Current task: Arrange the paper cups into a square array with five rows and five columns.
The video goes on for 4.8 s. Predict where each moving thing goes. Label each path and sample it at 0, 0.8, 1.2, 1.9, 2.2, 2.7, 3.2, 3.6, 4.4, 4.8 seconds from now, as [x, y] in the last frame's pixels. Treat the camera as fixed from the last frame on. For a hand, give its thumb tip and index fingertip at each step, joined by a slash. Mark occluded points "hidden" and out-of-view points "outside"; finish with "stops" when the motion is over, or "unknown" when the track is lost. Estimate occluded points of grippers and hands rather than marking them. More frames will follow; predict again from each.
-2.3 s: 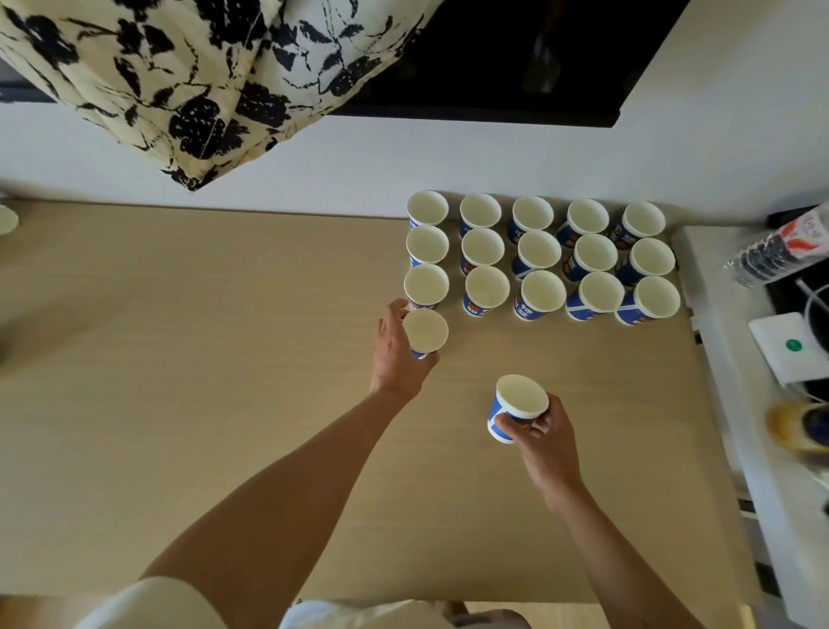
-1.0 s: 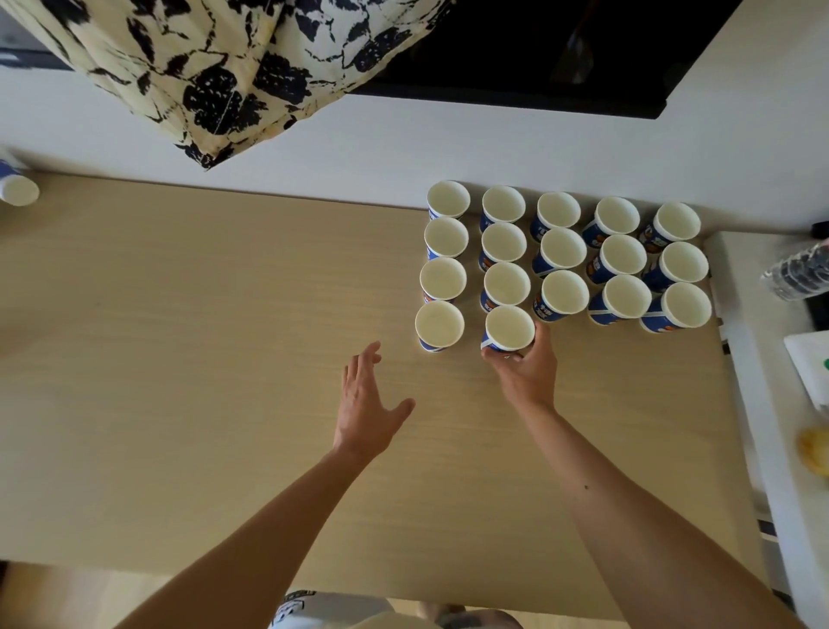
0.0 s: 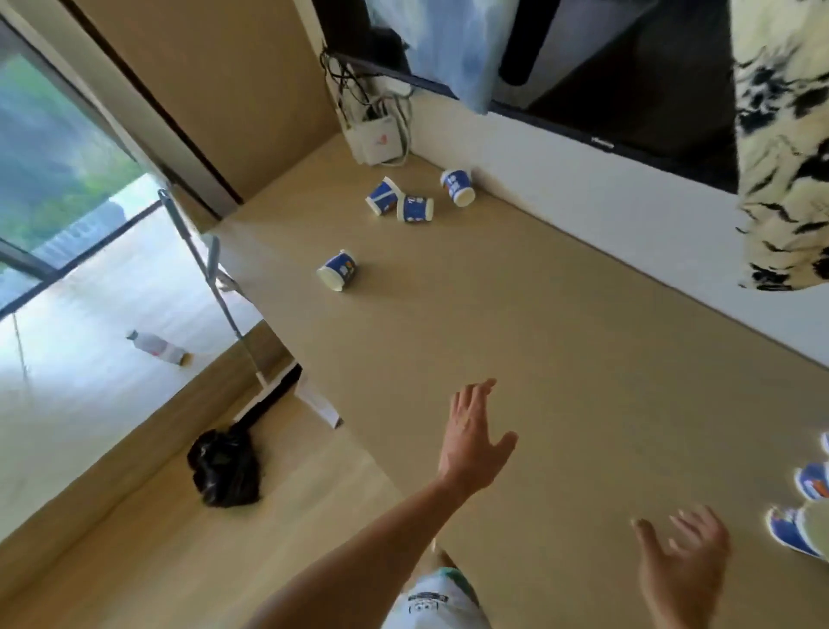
blue and white paper cup: [337, 271] [320, 249] [327, 256] [326, 257] [319, 259] [316, 267] [391, 270] [581, 366] outside outside
blue and white paper cup: [414, 209] [414, 209] [414, 209] [414, 209] [413, 208] [416, 233] [496, 280] [666, 394] outside outside
left hand: [514, 431]/[491, 379] [341, 273]/[316, 249] [339, 283]/[324, 261] [368, 278]/[354, 256] [370, 291]/[342, 262] [362, 288]/[336, 270] [432, 294]/[406, 258] [607, 403]/[579, 331] outside outside
right hand: [631, 521]/[687, 501] [527, 409]/[557, 380] [485, 356]/[511, 328] [423, 253]/[435, 224] [408, 224]/[414, 183] [405, 246]/[419, 225] [460, 299]/[489, 261] [641, 385]/[669, 371] outside outside

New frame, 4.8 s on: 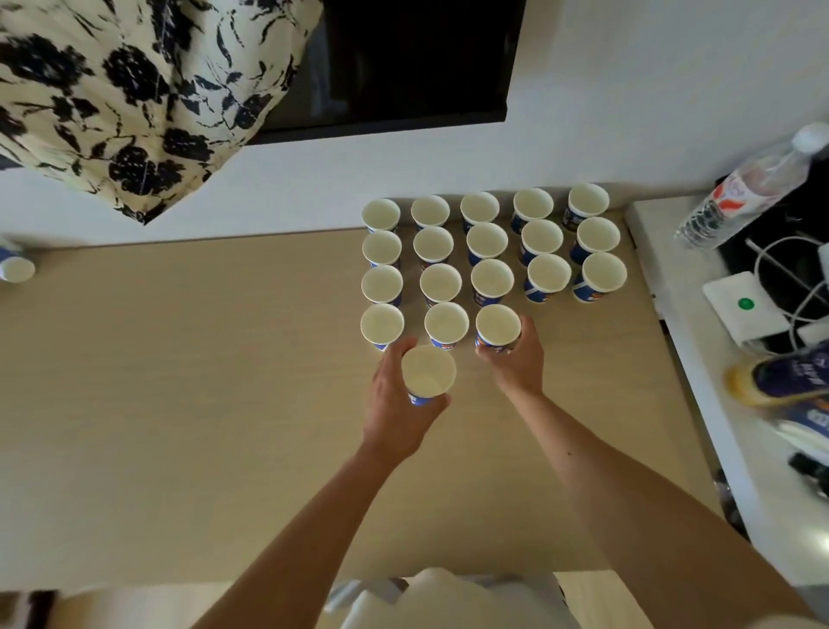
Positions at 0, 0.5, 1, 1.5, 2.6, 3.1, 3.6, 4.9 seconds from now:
blue and white paper cup: [427, 375] [427, 377] [474, 349] [561, 328] [553, 317] stops
blue and white paper cup: [12, 265] [12, 265] [12, 265] [12, 265] [12, 265] [12, 265] [12, 265] [31, 292]
left hand: [446, 397]/[420, 345] [447, 398]/[419, 343] [494, 372]/[468, 314] [513, 377]/[491, 319] [400, 365]/[379, 329] [127, 378]/[102, 360] outside outside
right hand: [479, 344]/[503, 324] [480, 341]/[505, 313] [476, 388]/[483, 329] [537, 344]/[572, 318] [465, 408]/[487, 370] [160, 381]/[183, 333] [13, 359]/[3, 320] [18, 312]/[35, 268]

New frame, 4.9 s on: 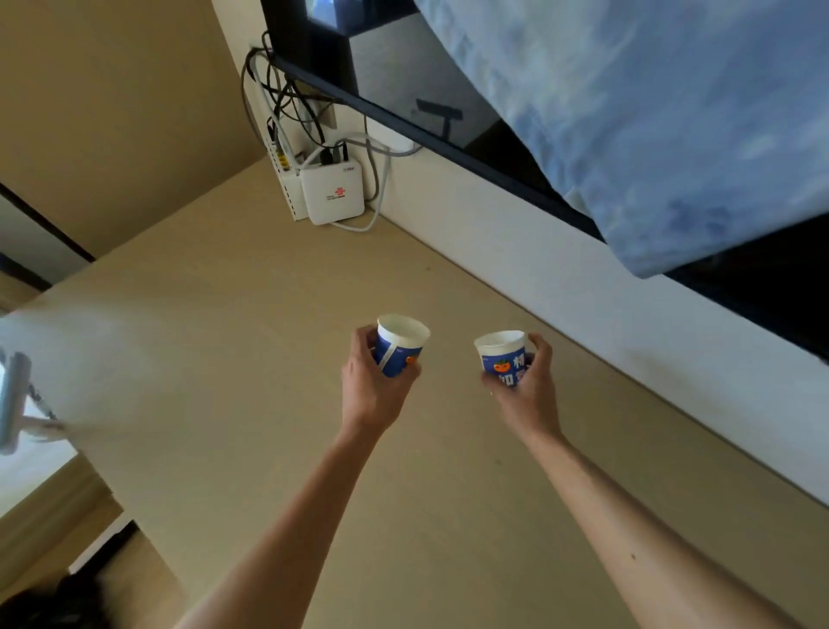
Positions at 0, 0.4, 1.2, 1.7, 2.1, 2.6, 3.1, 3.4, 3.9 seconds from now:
blue and white paper cup: [399, 345] [642, 603] outside outside outside outside outside outside outside
blue and white paper cup: [503, 359] outside outside outside outside outside stops
left hand: [418, 365]/[389, 336] outside/[645, 591] outside outside outside outside outside outside outside
right hand: [484, 375]/[525, 337] outside/[755, 606] outside outside outside outside outside outside outside

